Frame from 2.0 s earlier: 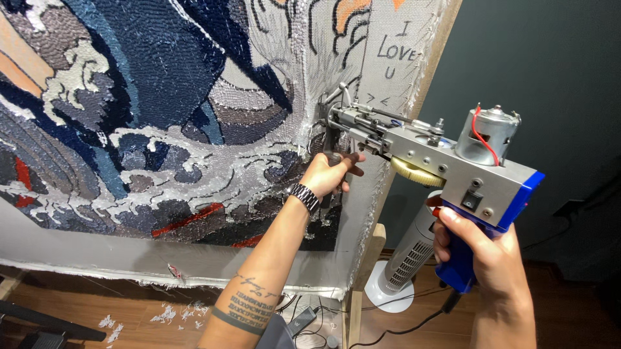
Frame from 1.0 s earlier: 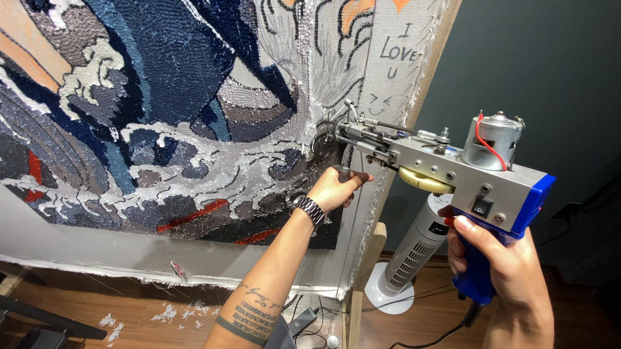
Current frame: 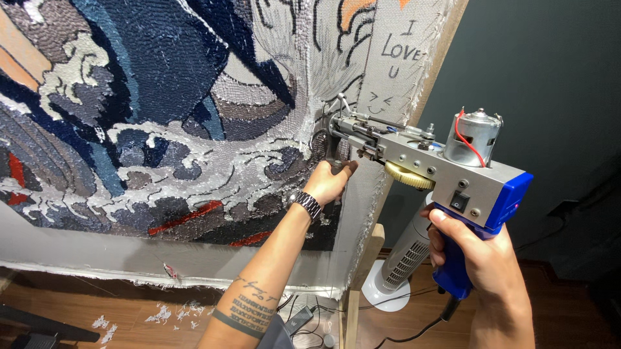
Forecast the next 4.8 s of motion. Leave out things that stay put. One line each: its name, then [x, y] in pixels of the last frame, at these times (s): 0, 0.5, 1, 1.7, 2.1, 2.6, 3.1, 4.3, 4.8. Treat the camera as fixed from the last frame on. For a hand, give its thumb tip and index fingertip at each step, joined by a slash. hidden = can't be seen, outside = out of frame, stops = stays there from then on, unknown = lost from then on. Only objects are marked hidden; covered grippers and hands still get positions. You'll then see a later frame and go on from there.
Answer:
silver and blue tufting gun: [441, 173] [446, 162] [457, 167] [498, 182] [472, 178] [451, 169] [443, 168] [507, 187] [468, 177]
left hand: [356, 162]/[354, 176] [354, 155]/[351, 170] [361, 154]/[364, 164] [381, 176]/[384, 186] [375, 181]/[362, 190] [370, 171]/[366, 181] [360, 165]/[356, 171] [380, 175]/[386, 186] [378, 181]/[372, 192]
right hand: [434, 215]/[425, 216] [441, 207]/[442, 203] [453, 212]/[440, 207] [501, 233]/[491, 213] [477, 225]/[471, 219] [448, 216]/[449, 218] [438, 210]/[433, 210] [509, 238]/[508, 210] [471, 226]/[458, 223]

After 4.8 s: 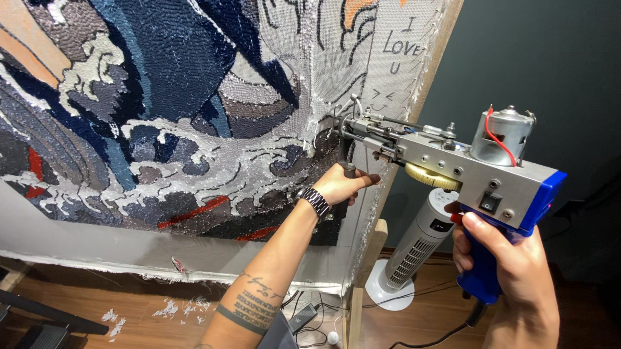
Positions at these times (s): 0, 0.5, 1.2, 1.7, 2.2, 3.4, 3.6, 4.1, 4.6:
silver and blue tufting gun: [467, 172] [450, 163] [450, 166] [453, 158] [466, 161] [475, 171] [468, 168] [440, 166] [445, 167]
left hand: [379, 177]/[374, 187] [374, 169]/[363, 179] [366, 153]/[369, 160] [366, 145]/[367, 148] [362, 161]/[376, 161] [379, 177]/[374, 186] [378, 173]/[377, 183] [373, 163]/[366, 174] [367, 161]/[365, 170]
right hand: [467, 218]/[455, 216] [447, 205]/[442, 206] [440, 202]/[443, 211] [445, 195]/[446, 199] [460, 201]/[449, 201] [474, 216]/[469, 216] [465, 210]/[462, 213] [432, 206]/[434, 209] [436, 205]/[434, 207]

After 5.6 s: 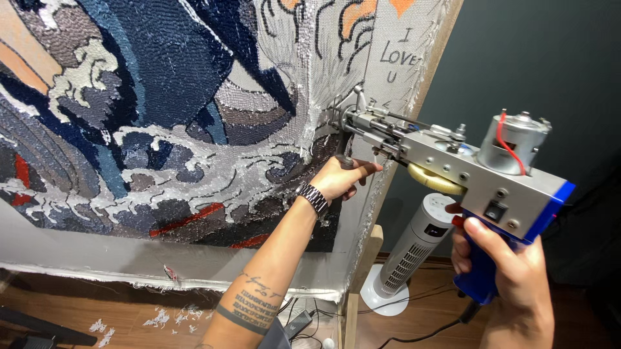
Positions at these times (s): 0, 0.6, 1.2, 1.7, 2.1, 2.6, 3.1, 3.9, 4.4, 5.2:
silver and blue tufting gun: [471, 177] [481, 187] [458, 177] [451, 175] [450, 174] [452, 168] [473, 176] [473, 184] [451, 177] [445, 174]
left hand: [378, 165]/[381, 170] [381, 184]/[380, 190] [379, 177]/[374, 185] [373, 170]/[369, 178] [371, 164]/[368, 172] [370, 158]/[369, 159] [378, 169]/[377, 172] [377, 186]/[374, 193] [378, 174]/[370, 184] [369, 169]/[362, 166]
right hand: [470, 223]/[455, 216] [481, 233]/[479, 225] [457, 220]/[456, 219] [445, 212]/[441, 214] [444, 212]/[444, 214] [446, 208]/[444, 204] [472, 219]/[457, 216] [473, 228]/[469, 219] [448, 216]/[451, 221] [438, 214]/[436, 212]

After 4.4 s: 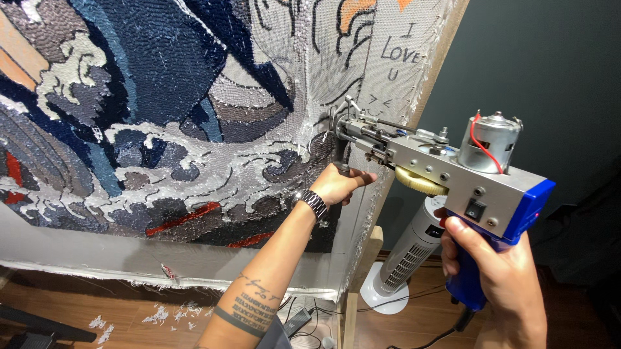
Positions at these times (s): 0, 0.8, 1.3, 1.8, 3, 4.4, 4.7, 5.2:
silver and blue tufting gun: [453, 179] [447, 177] [456, 171] [494, 185] [468, 185] [466, 195] [464, 192] [449, 187]
left hand: [377, 175]/[369, 185] [368, 170]/[361, 166] [369, 159]/[368, 159] [376, 171]/[383, 179] [369, 197]/[364, 202] [359, 177]/[350, 193] [360, 174]/[352, 192] [359, 167]/[358, 177]
right hand: [449, 222]/[453, 227] [440, 219]/[437, 217] [449, 212]/[448, 207] [492, 234]/[470, 221] [470, 233]/[465, 225] [465, 238]/[460, 224] [462, 236]/[462, 223] [445, 227]/[447, 228]

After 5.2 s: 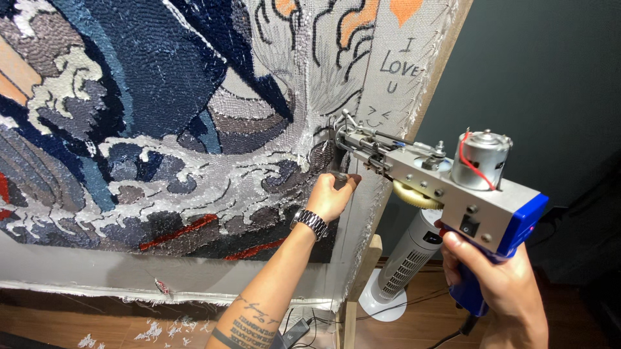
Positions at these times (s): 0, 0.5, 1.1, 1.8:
silver and blue tufting gun: [449, 196] [450, 197] [452, 192] [455, 183]
left hand: [358, 176]/[357, 187] [351, 177]/[345, 193] [350, 176]/[347, 189] [351, 166]/[345, 178]

